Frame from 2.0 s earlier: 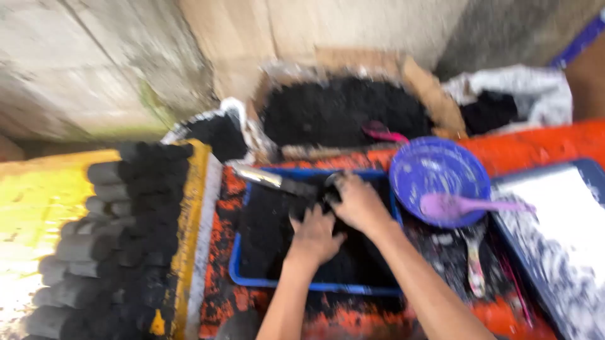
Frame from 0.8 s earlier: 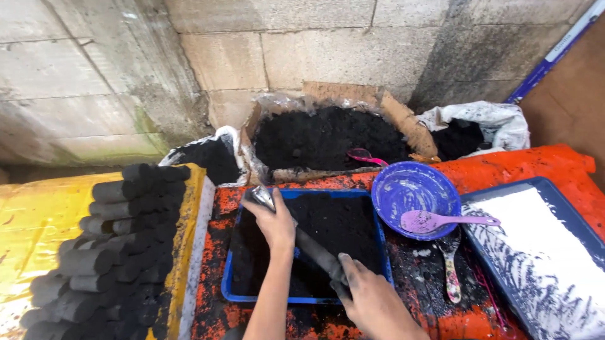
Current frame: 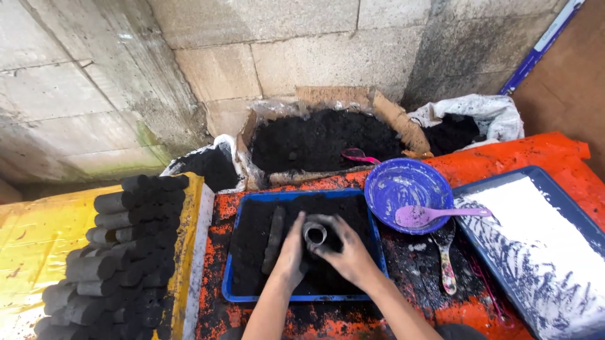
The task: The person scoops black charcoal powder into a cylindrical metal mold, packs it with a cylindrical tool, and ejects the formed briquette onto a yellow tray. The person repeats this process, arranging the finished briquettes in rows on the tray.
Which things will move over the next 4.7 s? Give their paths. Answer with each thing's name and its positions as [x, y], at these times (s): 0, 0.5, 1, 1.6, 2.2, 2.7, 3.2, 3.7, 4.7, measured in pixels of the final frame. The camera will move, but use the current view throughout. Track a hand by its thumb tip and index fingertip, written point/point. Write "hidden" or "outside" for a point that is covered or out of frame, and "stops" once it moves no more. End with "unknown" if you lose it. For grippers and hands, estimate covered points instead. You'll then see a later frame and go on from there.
cylindrical metal mold: [315, 236] [296, 231] [292, 222] [296, 225] [321, 227] [323, 231] [314, 236] stops
left hand: [302, 212]/[315, 214] [310, 232]/[295, 220] [301, 222]/[289, 215] [311, 225]/[301, 222] [335, 230]/[323, 219] [328, 241]/[316, 225] [327, 239]/[312, 231] [326, 238]/[315, 224] [328, 239]/[317, 228]
right hand: [311, 248]/[313, 218] [327, 253]/[319, 233] [333, 251]/[333, 235] [321, 268]/[321, 240] [357, 187]/[346, 187] [326, 208]/[328, 203] [337, 281]/[333, 250] [341, 194]/[326, 193] [340, 258]/[341, 235]

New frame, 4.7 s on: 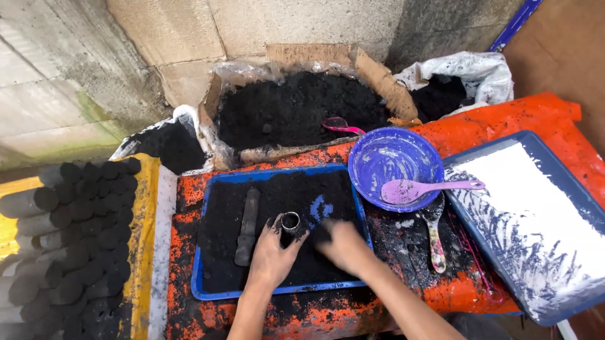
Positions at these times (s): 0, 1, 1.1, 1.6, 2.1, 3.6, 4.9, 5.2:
dark cylindrical packing rod: [248, 227] [248, 227] [248, 227] [231, 219] [189, 229] [221, 253] [196, 284] [204, 285]
left hand: [305, 231]/[294, 217] [307, 234]/[286, 215] [307, 235]/[282, 219] [284, 233]/[272, 217] [301, 237]/[284, 224] [295, 247]/[291, 233] [303, 248]/[289, 225] [296, 237]/[286, 238]
right hand: [321, 247]/[322, 221] [324, 254]/[317, 236] [313, 219]/[317, 210] [233, 253]/[229, 252] [287, 188]/[293, 165] [306, 206]/[325, 192] [284, 234]/[282, 220] [274, 225]/[292, 210]

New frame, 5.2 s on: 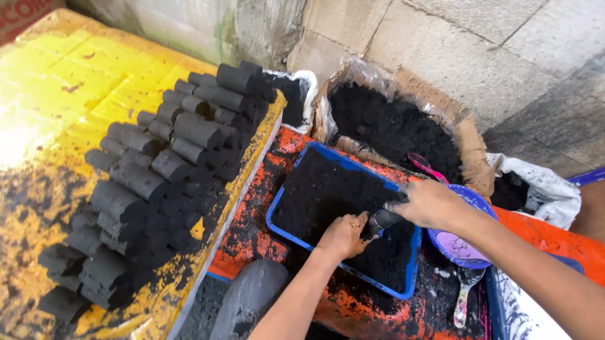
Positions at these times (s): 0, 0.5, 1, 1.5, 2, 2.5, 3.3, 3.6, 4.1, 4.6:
cylindrical metal mold: [372, 227] [373, 230] [375, 232] [381, 240] [377, 243] [388, 258] [438, 251] [436, 248] [452, 249] [455, 254]
dark cylindrical packing rod: [390, 215] [393, 217] [396, 222] [394, 290] [370, 294] [382, 303] [419, 297] [418, 292] [432, 294] [436, 298]
black cylindrical charcoal briquette: hidden hidden hidden hidden hidden [379, 220] [370, 229] [375, 228] [401, 204] [406, 190]
left hand: [380, 227]/[362, 223] [378, 242]/[368, 226] [377, 243]/[375, 222] [375, 212]/[372, 205] [403, 222]/[393, 228] [414, 242]/[407, 242] [382, 242]/[379, 210] [388, 242]/[383, 210] [415, 222]/[410, 182] [434, 212]/[402, 155]
right hand: [392, 207]/[407, 205] [394, 217]/[394, 200] [395, 224]/[399, 205] [405, 304]/[420, 293] [362, 303]/[359, 304] [380, 290]/[365, 292] [425, 284]/[403, 280] [423, 277]/[409, 273] [440, 280]/[420, 275] [438, 280]/[424, 286]

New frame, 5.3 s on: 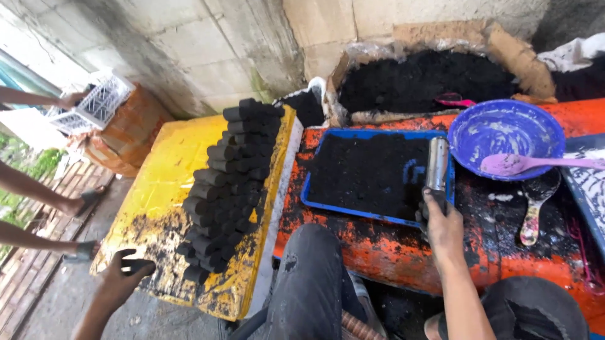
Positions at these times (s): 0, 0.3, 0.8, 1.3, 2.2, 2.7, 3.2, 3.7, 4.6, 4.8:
cylindrical metal mold: [437, 164] [426, 164] [427, 164] [426, 165] [375, 165] [375, 167] [376, 170] [372, 167] [356, 157] [353, 158]
dark cylindrical packing rod: [433, 205] [425, 205] [426, 204] [427, 204] [381, 213] [389, 208] [405, 214] [391, 211] [412, 199] [417, 178]
black cylindrical charcoal briquette: [141, 267] [164, 267] [171, 265] [187, 269] hidden hidden hidden hidden hidden hidden
left hand: [153, 266]/[138, 254] [180, 271]/[163, 255] [182, 259]/[162, 251] [148, 230]/[150, 229] [377, 151]/[369, 152] [373, 148]/[368, 151] [374, 150]/[369, 155] [364, 148]/[364, 155] [344, 137]/[353, 141] [349, 140]/[350, 142]
right hand: [427, 192]/[424, 197] [418, 193]/[421, 196] [417, 193]/[421, 197] [417, 194]/[416, 201] [386, 198]/[372, 216] [399, 206]/[390, 217] [410, 218]/[407, 233] [395, 218]/[393, 234] [416, 211]/[414, 226] [404, 189]/[414, 198]

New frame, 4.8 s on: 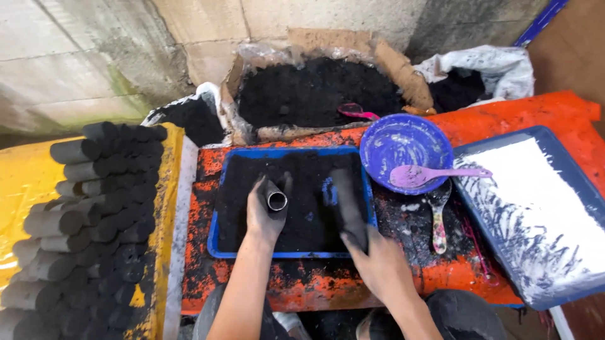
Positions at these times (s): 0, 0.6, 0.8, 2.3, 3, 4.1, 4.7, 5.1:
cylindrical metal mold: [274, 196] [311, 193] [318, 178] [306, 172] [344, 193] [316, 188] stops
dark cylindrical packing rod: [350, 213] [269, 200] stops
left hand: [265, 175]/[267, 177] [310, 167]/[290, 164] [313, 176]/[309, 161] [317, 181]/[305, 180] [346, 210]/[335, 190] [322, 202]/[311, 184] [326, 197]/[306, 177] [325, 201]/[310, 183]
right hand: [344, 237]/[353, 241] [309, 219]/[308, 194] [324, 189]/[325, 174] [309, 235]/[318, 232] [376, 150]/[354, 154] [315, 236]/[324, 217] [306, 244]/[308, 237] [349, 169]/[342, 182]

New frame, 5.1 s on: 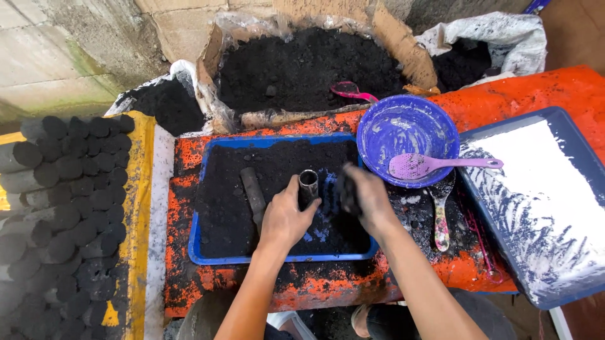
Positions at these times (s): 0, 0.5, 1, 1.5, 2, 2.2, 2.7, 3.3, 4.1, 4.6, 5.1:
left hand: [318, 205]/[301, 182] [318, 211]/[305, 182] [310, 206]/[306, 198] [313, 208]/[304, 196] [317, 207]/[304, 193] [318, 204]/[304, 188] [316, 205]/[303, 185] [302, 213]/[298, 199] [314, 205]/[299, 184] [312, 200]/[296, 184] [315, 205]/[305, 191]
right hand: [345, 167]/[338, 182] [335, 147]/[319, 154] [325, 169]/[321, 159] [324, 229]/[329, 201] [324, 240]/[324, 225] [322, 206]/[325, 204] [341, 133]/[322, 144] [293, 194]/[294, 178] [302, 245]/[303, 234] [321, 204]/[325, 210] [315, 142]/[307, 145]

